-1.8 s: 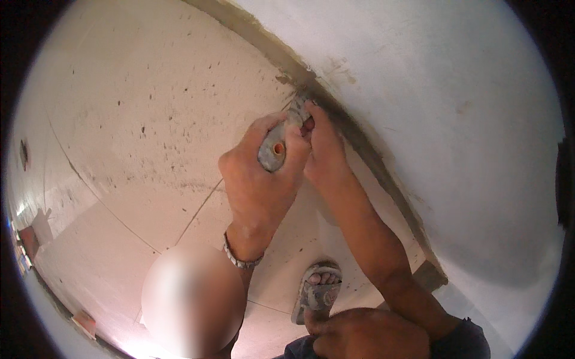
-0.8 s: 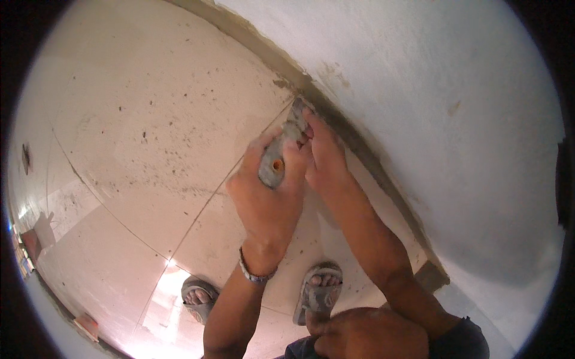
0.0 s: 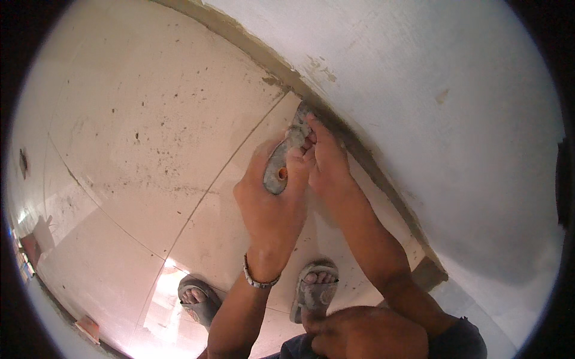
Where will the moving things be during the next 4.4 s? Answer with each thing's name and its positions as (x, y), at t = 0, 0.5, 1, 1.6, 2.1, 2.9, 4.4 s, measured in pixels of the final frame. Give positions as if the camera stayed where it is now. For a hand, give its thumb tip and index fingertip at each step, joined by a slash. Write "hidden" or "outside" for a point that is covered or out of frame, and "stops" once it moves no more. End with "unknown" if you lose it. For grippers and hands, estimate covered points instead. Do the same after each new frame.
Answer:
cement-covered putty knife: (291, 144) (293, 157) (300, 157) (325, 151) (322, 153) (299, 159) (338, 239)
left hand: (293, 153)/(282, 143) (302, 175)/(289, 154) (298, 175)/(282, 140) (299, 169)/(289, 132) (299, 171)/(289, 132) (299, 153)/(314, 115) (342, 208)/(341, 216)
right hand: (311, 118)/(299, 121) (297, 161)/(299, 128) (306, 153)/(306, 124) (318, 143)/(314, 125) (313, 145)/(311, 132) (310, 157)/(319, 135) (347, 236)/(358, 220)

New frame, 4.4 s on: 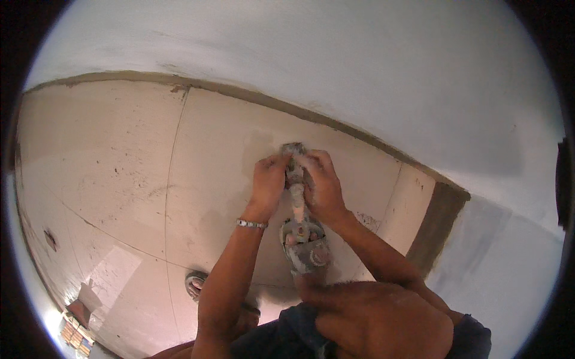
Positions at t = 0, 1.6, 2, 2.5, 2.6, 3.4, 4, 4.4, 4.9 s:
cement-covered putty knife: (296, 186) (305, 159) (311, 161) (329, 164) (332, 165) (329, 165) (288, 151) (291, 147) (275, 153)
left hand: (285, 156)/(292, 164) (307, 136)/(313, 145) (312, 135)/(315, 142) (328, 140)/(330, 149) (330, 139)/(330, 147) (311, 152)/(317, 157) (274, 168)/(280, 161) (257, 147)/(250, 131) (242, 119)/(227, 95)
right hand: (301, 179)/(301, 159) (316, 152)/(304, 170) (322, 152)/(310, 171) (341, 159)/(327, 171) (346, 157)/(329, 168) (338, 154)/(324, 162) (288, 146)/(277, 155) (291, 139)/(282, 146) (277, 142)/(272, 148)

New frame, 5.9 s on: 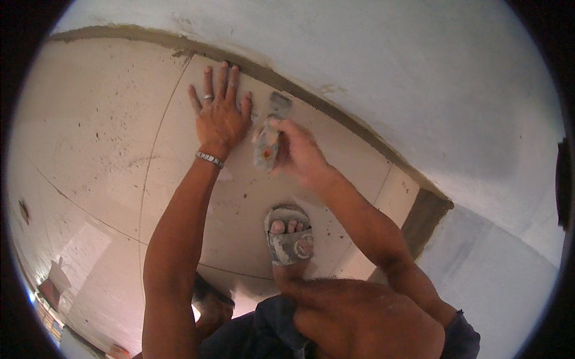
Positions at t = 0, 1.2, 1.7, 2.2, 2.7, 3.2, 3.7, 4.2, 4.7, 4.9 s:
cement-covered putty knife: (272, 129) (251, 121) (240, 110) (238, 115) (226, 111) (217, 100) (199, 102) (202, 96) (359, 206) (363, 220)
right hand: (276, 117)/(267, 122) (257, 113)/(244, 125) (246, 102)/(230, 114) (246, 104)/(231, 115) (232, 101)/(224, 105) (223, 93)/(215, 100) (211, 89)/(203, 90) (215, 90)/(206, 93) (362, 210)/(356, 205) (368, 221)/(363, 220)

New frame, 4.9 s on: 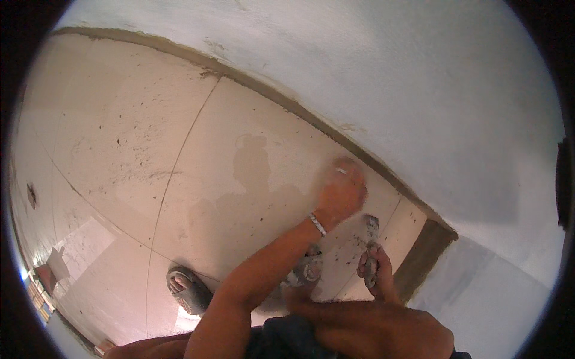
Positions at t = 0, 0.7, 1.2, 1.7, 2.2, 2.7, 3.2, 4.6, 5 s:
cement-covered putty knife: (371, 249) (363, 236) (341, 239) (341, 239) (341, 239) (341, 239) (341, 239) (324, 207) (256, 129)
left hand: (360, 186)/(354, 170) (217, 118)/(222, 105) (354, 200)/(371, 189) (73, 148)/(73, 140) (82, 189)/(84, 180) (125, 153)/(130, 141) (316, 202)/(325, 187) (116, 131)/(106, 126) (29, 225)/(27, 210)
right hand: (375, 249)/(370, 247) (358, 245)/(358, 237) (377, 232)/(379, 225) (344, 192)/(335, 169) (273, 151)/(260, 121) (266, 149)/(255, 117) (377, 224)/(375, 217) (336, 221)/(339, 204) (263, 144)/(263, 120)

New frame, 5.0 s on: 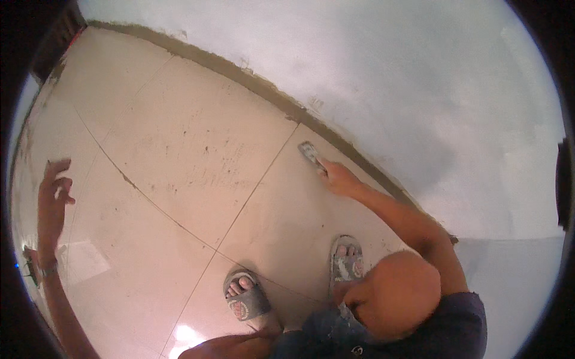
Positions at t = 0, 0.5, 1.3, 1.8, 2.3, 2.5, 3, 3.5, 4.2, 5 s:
cement-covered putty knife: (316, 162) (287, 155) (280, 148) (281, 137) (286, 131) (280, 131) (283, 130) (261, 143) (158, 126) (172, 110)
left hand: (62, 185)/(65, 169) (124, 243)/(130, 237) (273, 157)/(262, 160) (284, 143)/(272, 141) (290, 138)/(277, 138) (285, 135)/(274, 137) (288, 135)/(277, 138) (244, 141)/(230, 151) (101, 171)/(105, 174) (101, 162)/(106, 163)
right hand: (316, 175)/(314, 159) (282, 152)/(289, 150) (284, 149)/(277, 154) (284, 135)/(276, 141) (287, 130)/(278, 137) (285, 130)/(277, 137) (285, 128)/(281, 135) (260, 141)/(260, 146) (174, 139)/(185, 131) (174, 116)/(180, 110)

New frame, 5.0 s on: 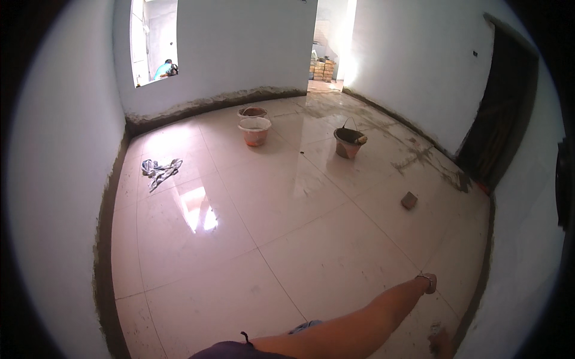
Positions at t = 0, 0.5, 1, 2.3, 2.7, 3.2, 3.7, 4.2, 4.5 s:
cement-covered putty knife: (436, 335) outside (409, 357) (428, 350) (421, 354) outside outside (416, 358) hidden
left hand: (428, 289)/(425, 290) (440, 300)/(437, 298) (440, 304)/(433, 301) (430, 301)/(426, 295) (426, 310)/(420, 306) (431, 309)/(428, 302) (427, 313)/(425, 308) (433, 320)/(425, 320) (443, 332)/(436, 330)
right hand: (430, 333)/(431, 337) (412, 356)/(413, 357) (405, 354)/(412, 355) (422, 352)/(431, 349) (415, 354)/(425, 348) outside/(434, 354) outside outside outside

